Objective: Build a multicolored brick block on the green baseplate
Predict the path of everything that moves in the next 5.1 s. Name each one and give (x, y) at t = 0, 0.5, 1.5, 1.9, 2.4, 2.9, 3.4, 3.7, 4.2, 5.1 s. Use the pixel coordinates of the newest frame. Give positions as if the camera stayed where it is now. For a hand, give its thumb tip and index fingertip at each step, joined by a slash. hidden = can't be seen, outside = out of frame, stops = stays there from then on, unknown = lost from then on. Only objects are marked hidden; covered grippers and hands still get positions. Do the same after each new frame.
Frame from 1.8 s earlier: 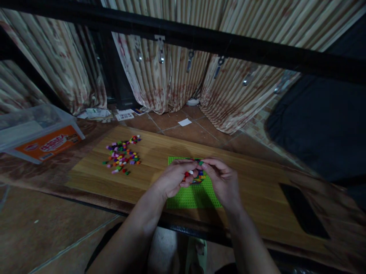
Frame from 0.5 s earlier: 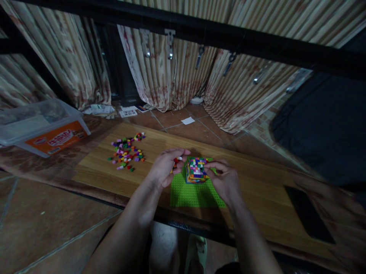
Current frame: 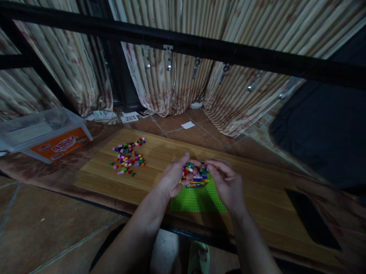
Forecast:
handful of small multicolored bricks: (186, 172) (189, 176) (180, 169) (181, 170) hidden hidden hidden (180, 172) (179, 167) (168, 161)
left hand: (190, 153)/(199, 165) (195, 156)/(196, 171) (186, 161)/(189, 166) (187, 162)/(190, 166) (191, 166)/(193, 172) (193, 167)/(194, 176) (194, 167)/(191, 177) (188, 163)/(192, 165) (177, 154)/(183, 150) (165, 151)/(169, 147)
right hand: (210, 167)/(205, 163) (198, 173)/(193, 170) (197, 170)/(196, 168) (197, 169)/(197, 167) (198, 169)/(197, 168) (199, 169)/(198, 167) (197, 166)/(199, 166) (196, 167)/(197, 167) (196, 169)/(193, 167) (211, 166)/(209, 164)

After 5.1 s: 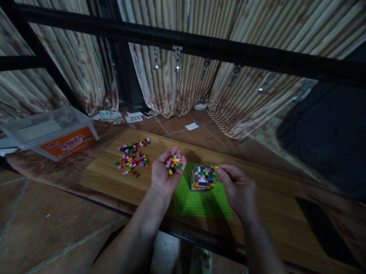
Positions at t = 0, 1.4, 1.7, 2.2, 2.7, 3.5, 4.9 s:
handful of small multicolored bricks: (173, 164) (180, 167) (185, 167) (186, 166) (187, 168) (183, 171) (182, 171)
small lime brick: (216, 167) (202, 171) hidden hidden hidden hidden hidden
left hand: (171, 153)/(175, 148) (178, 154)/(184, 151) (181, 153)/(190, 151) (182, 152)/(192, 148) (185, 154)/(194, 150) (185, 161)/(190, 161) (185, 160)/(189, 162)
right hand: (218, 170)/(216, 168) (197, 171)/(201, 168) (209, 166)/(209, 162) (196, 173)/(194, 169) (196, 173)/(194, 173) (217, 172)/(213, 169) (206, 172)/(207, 165)

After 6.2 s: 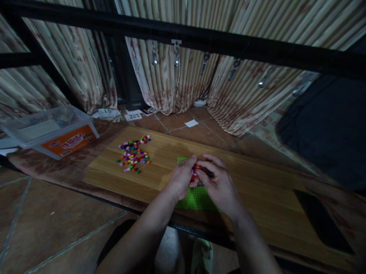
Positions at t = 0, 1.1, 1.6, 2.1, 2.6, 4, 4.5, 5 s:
handful of small multicolored bricks: (194, 174) (188, 166) (188, 166) (186, 168) (186, 168) (194, 174) (188, 169) (189, 169)
small orange brick: hidden (218, 160) (212, 164) (204, 169) (204, 169) hidden hidden hidden
small red brick: hidden hidden hidden hidden hidden (204, 164) (221, 161) (224, 163)
left hand: (198, 156)/(199, 168) (196, 159)/(196, 163) (195, 159)/(195, 162) (194, 160)/(194, 162) (195, 159)/(194, 162) (206, 166)/(204, 171) (196, 161)/(199, 164) (197, 161)/(200, 165)
right hand: (199, 170)/(194, 164) (220, 162)/(218, 157) (212, 168)/(210, 166) (207, 170)/(201, 170) (206, 169)/(205, 169) (204, 167)/(202, 164) (217, 163)/(220, 162) (224, 162)/(226, 161)

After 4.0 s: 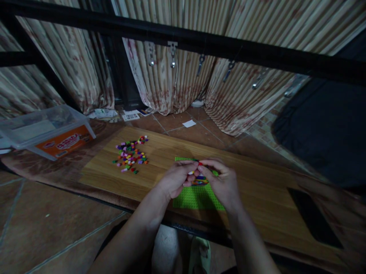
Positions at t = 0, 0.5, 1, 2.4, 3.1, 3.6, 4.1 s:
handful of small multicolored bricks: (190, 174) (185, 168) (186, 169) (184, 168) (184, 168) (186, 168) (186, 172)
small red brick: (200, 164) (216, 160) (219, 163) (198, 165) (200, 166) hidden hidden
left hand: (202, 165)/(200, 171) (192, 160)/(195, 164) (194, 161)/(196, 165) (192, 160)/(195, 164) (192, 161)/(195, 164) (192, 158)/(196, 164) (184, 147)/(196, 166)
right hand: (200, 166)/(199, 164) (213, 162)/(216, 161) (220, 162)/(222, 160) (203, 171)/(196, 165) (202, 166)/(204, 160) (201, 166)/(201, 161) (199, 167)/(195, 161)

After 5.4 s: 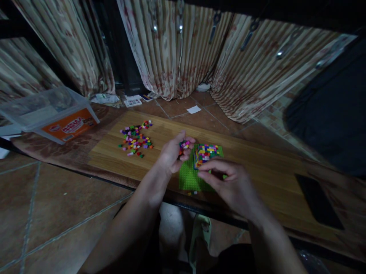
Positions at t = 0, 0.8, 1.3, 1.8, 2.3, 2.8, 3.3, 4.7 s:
handful of small multicolored bricks: (184, 147) (193, 150) hidden hidden hidden hidden hidden hidden
small yellow brick: hidden (221, 152) (215, 150) (223, 148) (223, 148) (212, 150) (210, 151) (204, 155)
left hand: (186, 131)/(194, 141) (201, 142)/(203, 146) (218, 147)/(212, 155) (209, 146)/(205, 150) (201, 140)/(198, 145) (202, 140)/(198, 145) (213, 149)/(207, 156) (197, 139)/(197, 143)
right hand: (199, 174)/(196, 175) (219, 160)/(217, 151) (215, 152)/(213, 146) (224, 152)/(222, 149) (221, 150)/(224, 145) (213, 153)/(211, 152) (212, 153)/(209, 151) (205, 153)/(201, 155)

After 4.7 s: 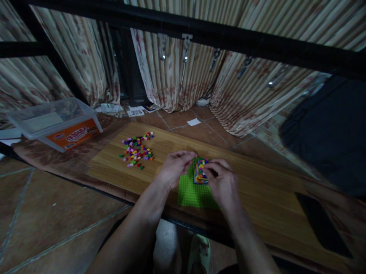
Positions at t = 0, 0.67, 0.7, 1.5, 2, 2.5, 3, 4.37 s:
left hand: (198, 154)/(197, 158) (199, 155)/(199, 159) (199, 155)/(199, 159) (210, 164)/(213, 159) (198, 158)/(202, 155) (193, 155)/(196, 153) (193, 154)/(195, 153) (199, 167)/(197, 176)
right hand: (205, 168)/(202, 170) (206, 171)/(201, 171) (206, 171)/(201, 170) (207, 165)/(205, 164) (219, 161)/(220, 161) (214, 164)/(211, 161) (203, 169)/(196, 165) (207, 169)/(200, 166)

